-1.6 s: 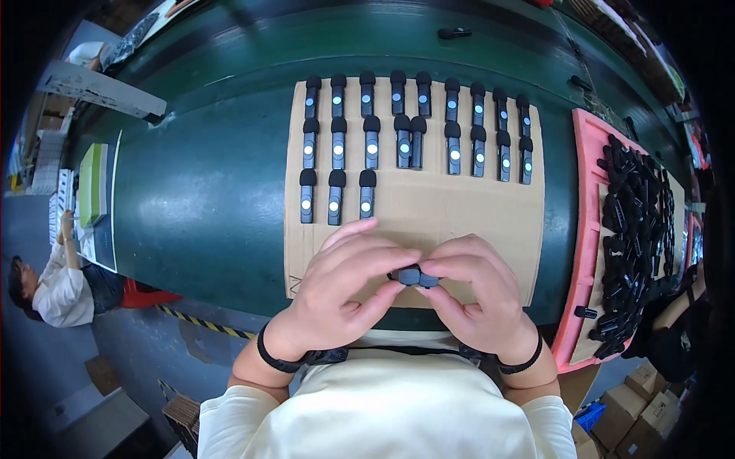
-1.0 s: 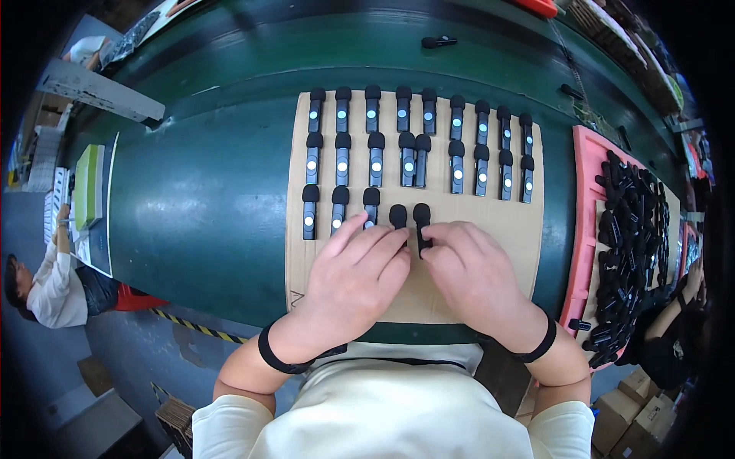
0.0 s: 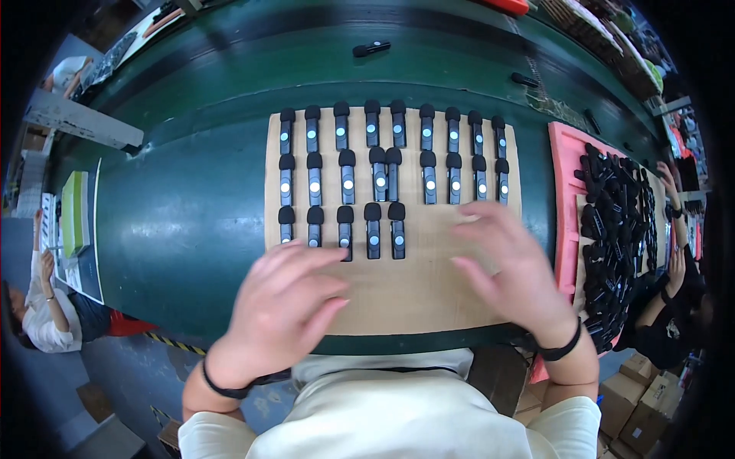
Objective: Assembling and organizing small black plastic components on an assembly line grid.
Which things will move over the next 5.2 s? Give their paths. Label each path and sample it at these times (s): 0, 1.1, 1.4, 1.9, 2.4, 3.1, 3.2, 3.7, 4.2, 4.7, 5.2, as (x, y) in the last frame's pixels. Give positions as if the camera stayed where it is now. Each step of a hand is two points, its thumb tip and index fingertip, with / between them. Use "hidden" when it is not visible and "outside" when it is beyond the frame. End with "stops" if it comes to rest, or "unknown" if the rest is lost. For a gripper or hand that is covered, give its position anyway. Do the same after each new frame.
small black clip-on microphone: (371, 48) (321, 49) (291, 96) (349, 299) (372, 318) (371, 321) (372, 321) (378, 312) (401, 314) (385, 305) (388, 306)
small black clip-on microphone: (525, 79) (502, 68) (529, 169) (460, 302) (451, 319) (451, 315) (451, 314) (461, 318) (425, 316) (431, 243) (432, 228)
left hand: (336, 298)/(337, 284) (309, 55)/(308, 46) (283, 108)/(284, 89) (348, 311)/(343, 284) (367, 327)/(371, 304) (368, 328)/(367, 306) (369, 328)/(368, 306) (375, 319)/(388, 300) (388, 318)/(398, 302) (371, 310)/(379, 293) (371, 312)/(379, 296)
right hand: (468, 258)/(463, 232) (510, 80)/(506, 67) (534, 195)/(531, 171) (448, 302)/(455, 274) (436, 320)/(444, 294) (432, 319)/(436, 296) (433, 319)/(436, 296) (454, 319)/(464, 291) (422, 320)/(421, 303) (444, 266)/(441, 248) (443, 265)/(433, 247)

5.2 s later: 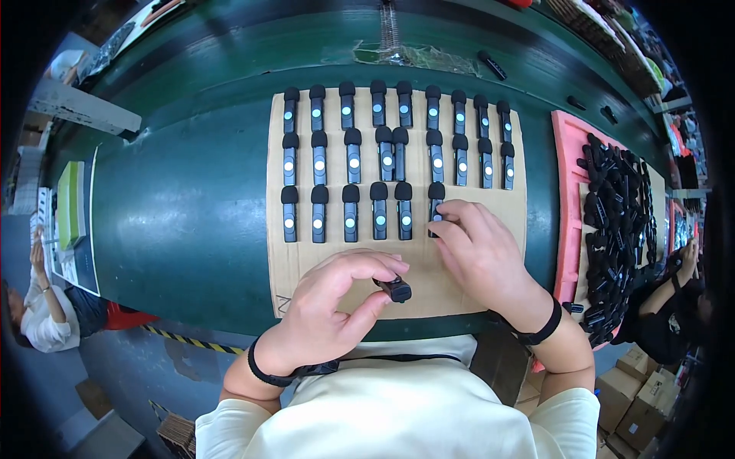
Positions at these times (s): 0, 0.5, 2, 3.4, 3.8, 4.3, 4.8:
small black clip-on microphone: (394, 287) (419, 282) (462, 211) stops
small black clip-on microphone: (491, 64) (491, 64) (427, 50) (432, 300) stops
left hand: (377, 294)/(386, 276) (397, 303)/(399, 278) (362, 301)/(359, 280) (402, 308)/(406, 277) (402, 304)/(410, 280) (405, 307)/(413, 280) (409, 302)/(415, 275)
right hand: (447, 248)/(438, 229) (425, 310)/(426, 279) (438, 62)/(433, 58) (424, 307)/(426, 282) (420, 302)/(433, 280) (420, 301)/(431, 280) (426, 307)/(432, 292)

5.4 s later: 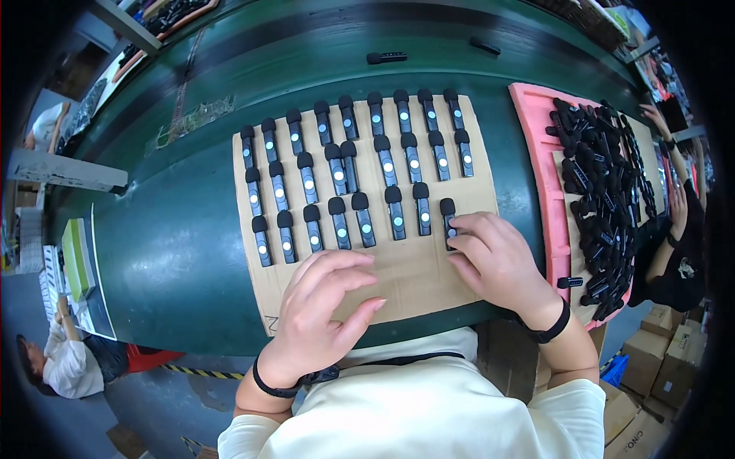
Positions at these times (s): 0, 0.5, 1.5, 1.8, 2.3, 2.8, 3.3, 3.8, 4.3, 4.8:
small black clip-on microphone: (449, 224) (451, 207) stops
small black clip-on microphone: (387, 57) (387, 57) (331, 68) (314, 71) (340, 257) (351, 314) (354, 316) (356, 313) (377, 307) (377, 303)
small black clip-on microphone: (485, 46) (485, 46) (447, 42) (447, 39) (477, 274) (428, 305) (423, 300) (421, 301) (401, 293) (423, 284)
left hand: (371, 301)/(369, 283) (362, 309)/(361, 289) (319, 80)/(315, 68) (301, 77)/(301, 71) (333, 274)/(333, 235) (354, 321)/(344, 299) (358, 323)/(350, 303) (364, 316)/(360, 294) (371, 309)/(374, 295) (371, 312)/(381, 293)
right hand: (463, 251)/(461, 239) (471, 233)/(467, 214) (452, 50)/(448, 41) (452, 54)/(445, 40) (460, 285)/(462, 256) (427, 311)/(430, 286) (425, 309)/(420, 285) (430, 302)/(431, 279) (410, 299)/(405, 285) (432, 288)/(428, 277)

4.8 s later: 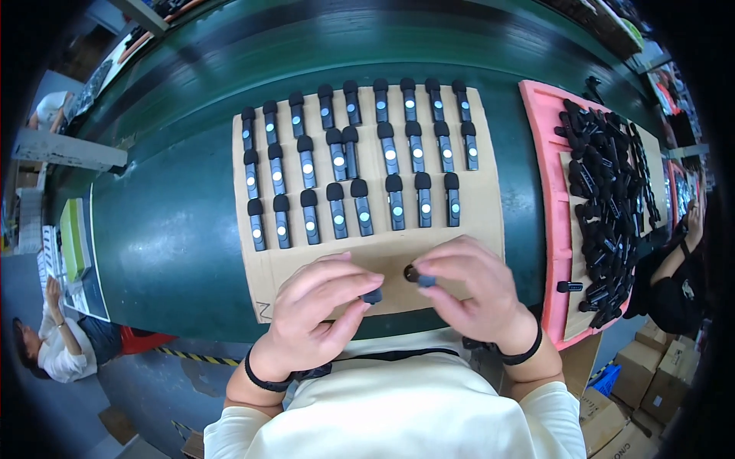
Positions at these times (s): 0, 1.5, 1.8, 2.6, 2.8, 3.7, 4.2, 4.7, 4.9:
small black clip-on microphone: (370, 294) (276, 288) (270, 272) stops
small black clip-on microphone: (419, 277) (480, 195) stops
small black clip-on microphone: hidden hidden hidden (583, 181) (578, 175) (398, 302) (395, 305) (385, 308) (385, 308)
left hand: (363, 303)/(375, 284) (279, 317)/(279, 317) (272, 307)/(276, 302) (291, 298)/(303, 300) (306, 298)/(325, 301) (368, 322)/(373, 303) (375, 316)/(370, 291) (369, 318)/(372, 295) (371, 316)/(375, 296)
right hand: (428, 282)/(425, 270) (500, 229)/(496, 211) (499, 232)/(495, 213) (579, 190)/(586, 178) (577, 183)/(585, 174) (398, 312)/(392, 292) (392, 316)/(387, 295) stops

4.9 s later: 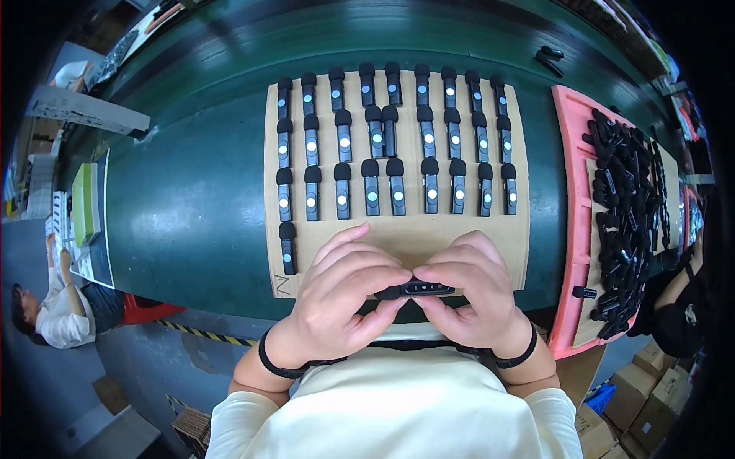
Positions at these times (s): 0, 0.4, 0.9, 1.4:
small black clip-on microphone: (413, 289) (412, 288) (414, 287) (361, 286)
left hand: (397, 297)/(406, 275) (396, 296)/(404, 274) (405, 295)/(405, 269) (350, 295)/(350, 273)
right hand: (417, 295)/(421, 271) (417, 293)/(422, 272) (422, 297)/(420, 277) (374, 297)/(357, 282)

